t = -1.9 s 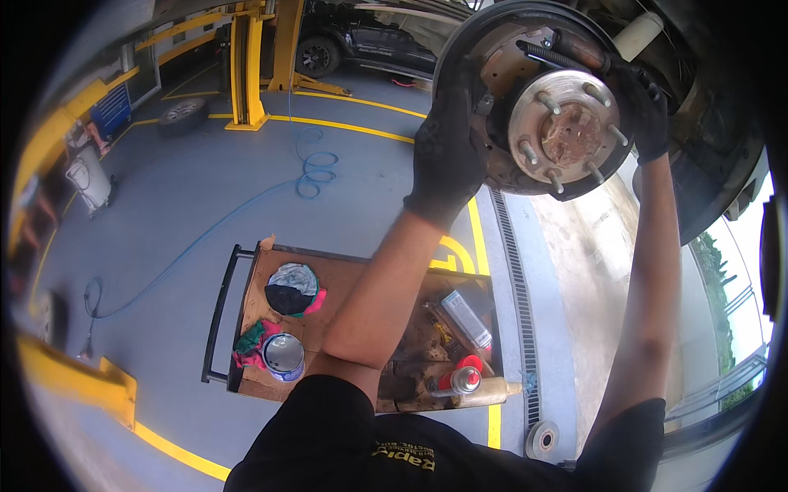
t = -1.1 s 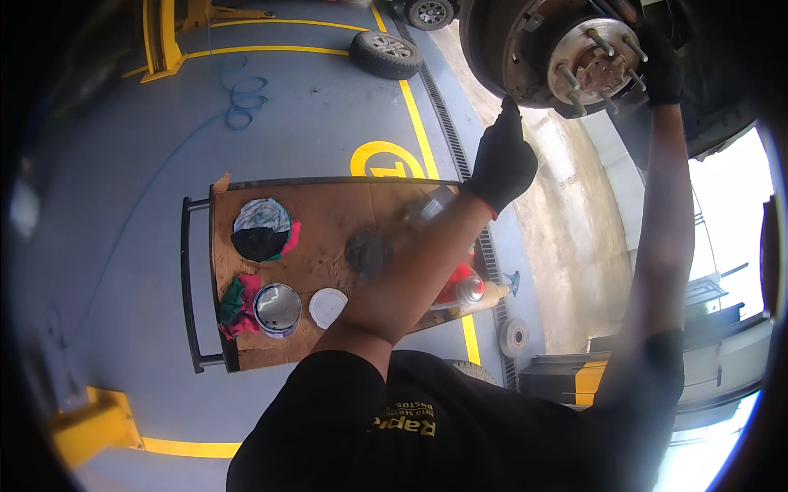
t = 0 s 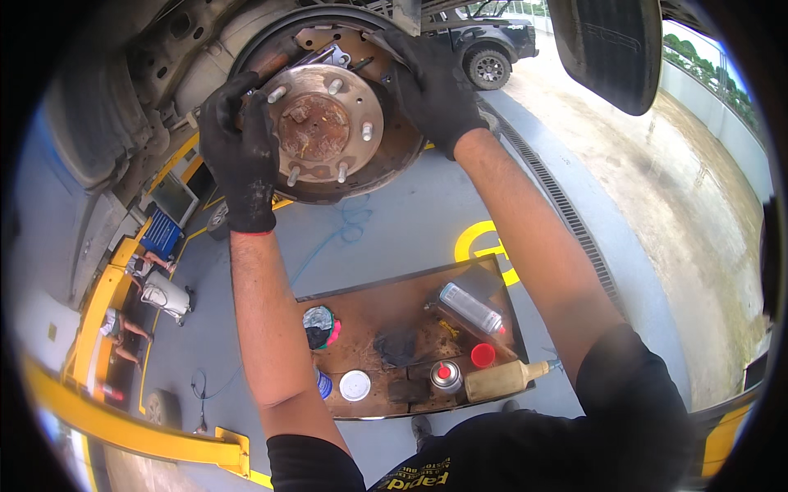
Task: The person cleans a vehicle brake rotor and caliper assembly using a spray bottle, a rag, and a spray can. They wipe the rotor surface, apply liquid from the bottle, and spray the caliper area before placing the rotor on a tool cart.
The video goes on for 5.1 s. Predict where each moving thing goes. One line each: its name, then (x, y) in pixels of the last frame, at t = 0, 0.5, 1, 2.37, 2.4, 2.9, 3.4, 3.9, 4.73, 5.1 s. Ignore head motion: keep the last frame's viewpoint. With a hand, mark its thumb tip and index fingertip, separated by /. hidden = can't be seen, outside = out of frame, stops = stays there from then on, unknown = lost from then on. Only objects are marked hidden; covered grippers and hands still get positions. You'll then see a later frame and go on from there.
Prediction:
small dark piece of sandpaper: (388, 43) (347, 31) hidden hidden hidden hidden (381, 48) (383, 57) (391, 58) (384, 62)
left hand: (253, 97)/(249, 80) (292, 73)/(281, 69) (291, 69)/(292, 44) (296, 68)/(289, 47) (298, 67)/(291, 44) (286, 68)/(283, 43) (308, 48)/(280, 45) (275, 85)/(268, 38) (280, 73)/(271, 36) (279, 67)/(245, 40)
right hand: (391, 68)/(385, 45) (367, 50)/(349, 29) (309, 54)/(282, 40) (370, 44)/(335, 25) (358, 40)/(321, 24) (331, 41)/(302, 25) (395, 82)/(384, 47) (392, 100)/(382, 65) (398, 101)/(395, 60) (392, 112)/(403, 70)

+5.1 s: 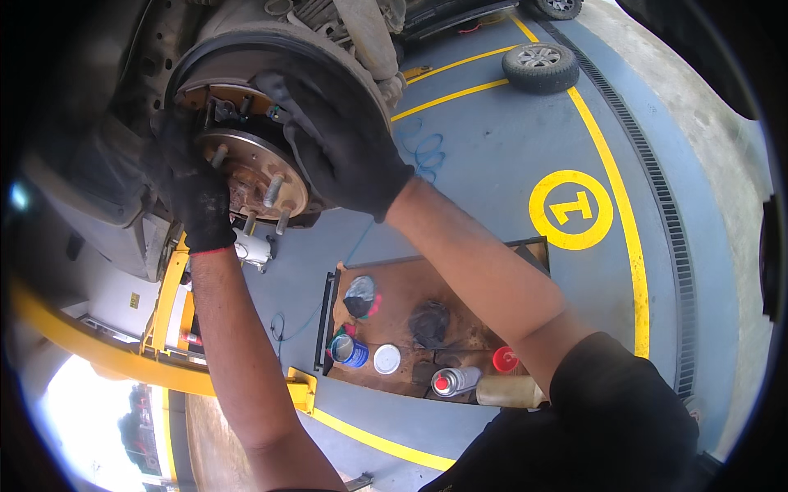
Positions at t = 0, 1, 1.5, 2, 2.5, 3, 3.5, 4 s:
small dark piece of sandpaper: (270, 85) hidden hidden (380, 99) (338, 110) (343, 101) hidden hidden
right hand: (318, 132)/(291, 87) (339, 202)/(380, 131) (333, 204)/(373, 153) (380, 155)/(372, 107) (367, 143)/(304, 100) (338, 141)/(322, 94) (337, 197)/(351, 142) (332, 206)/(350, 149)

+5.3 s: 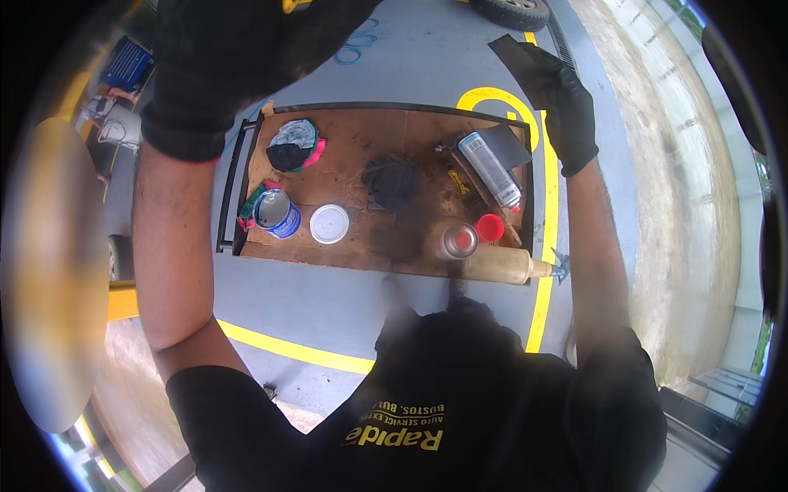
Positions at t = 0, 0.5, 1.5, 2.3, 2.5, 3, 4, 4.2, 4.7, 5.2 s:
yellowish spray bottle with blue trigger: (505, 264) (505, 264) (505, 264) (505, 264) (505, 264) (505, 264) (505, 264) (505, 264) (503, 261) (476, 258)
small dark piece of sandpaper: (510, 53) (554, 230) (422, 427) (566, 357) (552, 340) (524, 248) (522, 212) stops
open blue tin can: (277, 213) (277, 213) (277, 213) (277, 213) (277, 213) (277, 213) (269, 220) (272, 220) (253, 222) (253, 222)
right hand: (556, 69)/(529, 52) (564, 245)/(563, 236) (421, 425)/(425, 424) (563, 363)/(568, 354) (559, 341)/(558, 330) (538, 255)/(536, 244) (539, 250)/(564, 239) (531, 283)/(548, 283) (550, 249)/(555, 249) (505, 221)/(525, 200)

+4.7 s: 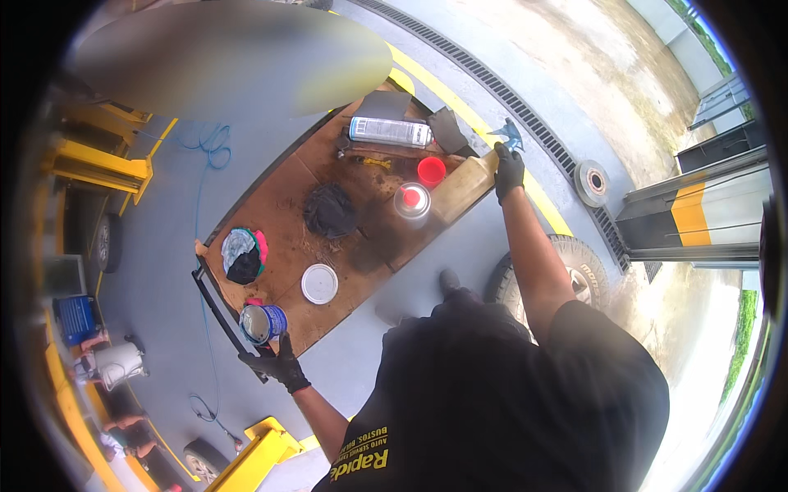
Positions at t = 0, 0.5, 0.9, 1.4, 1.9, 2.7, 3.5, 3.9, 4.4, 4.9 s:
yellowish spray bottle with blue trigger: (468, 184) (441, 200) (483, 128) hidden hidden hidden (109, 210) (148, 243) (215, 259) (251, 223)
left hand: (283, 330)/(238, 349) (357, 269)/(286, 266) (481, 211)/(415, 126) outside outside (76, 373)/(116, 19) (237, 269)/(181, 143) (257, 280)/(210, 176) (285, 282)/(268, 204) (307, 254)/(289, 188)
right hand: (495, 143)/(500, 140) (438, 154)/(436, 125) (431, 25)/outside unknown

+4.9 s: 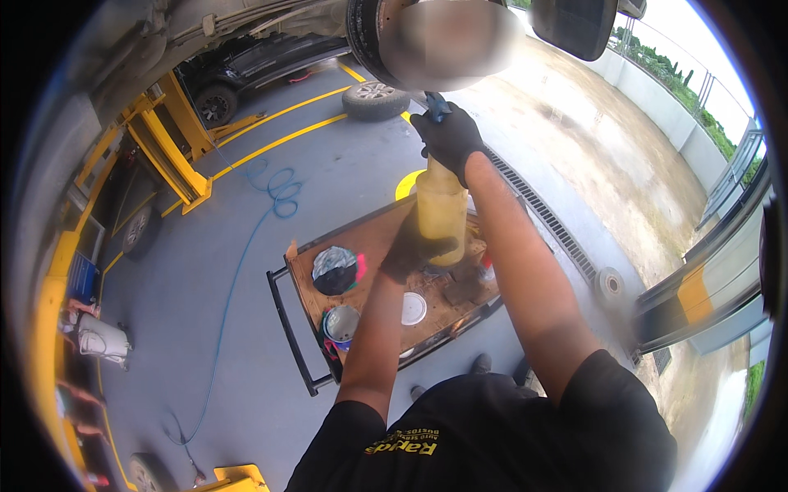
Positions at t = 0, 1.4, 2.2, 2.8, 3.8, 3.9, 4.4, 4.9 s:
yellowish spray bottle with blue trigger: (441, 199) (546, 62) (532, 120) (506, 156) (529, 93) (524, 85) (528, 37) (523, 63)
left hand: (458, 241)/(450, 200) (587, 104)/(549, 78) (548, 155)/(524, 131) (529, 192)/(506, 165) (550, 125)/(518, 107) (548, 114)/(518, 95) (561, 67)/(536, 44) (559, 95)/(531, 71)
right hand: (414, 119)/(429, 122) outside (510, 55)/(495, 54) (476, 91)/(457, 87) (505, 35)/(491, 40) (499, 25)/(480, 21) outside outside

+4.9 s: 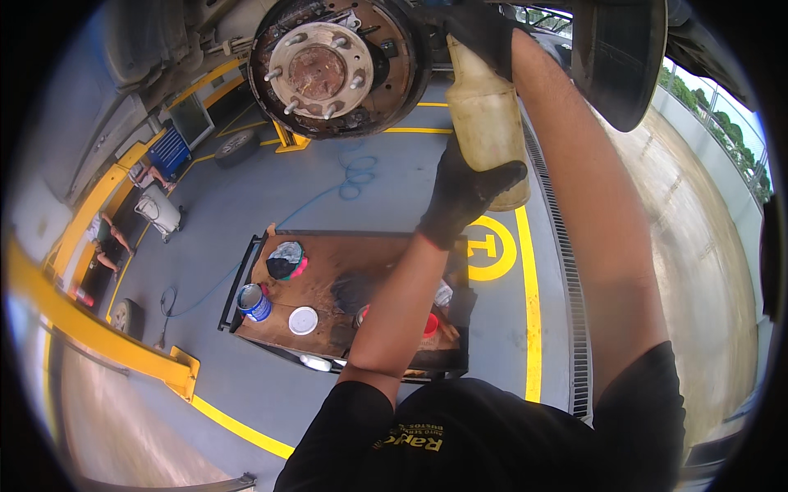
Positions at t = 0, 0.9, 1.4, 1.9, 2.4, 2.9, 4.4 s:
yellowish spray bottle with blue trigger: (486, 113) (444, 221) (454, 209) (471, 167) (444, 174) (440, 86) (448, 230)
left hand: (520, 172)/(498, 127) (462, 266)/(456, 228) (468, 255)/(464, 215) (488, 226)/(475, 177) (461, 228)/(452, 180) (478, 130)/(452, 87) (461, 277)/(457, 240)
right hand: (426, 21)/(417, 21) (410, 143)/(414, 153) (424, 127)/(428, 132) (431, 73)/(433, 73) (402, 80)/(412, 75) (353, 4)/(339, 5) (423, 152)/(424, 139)

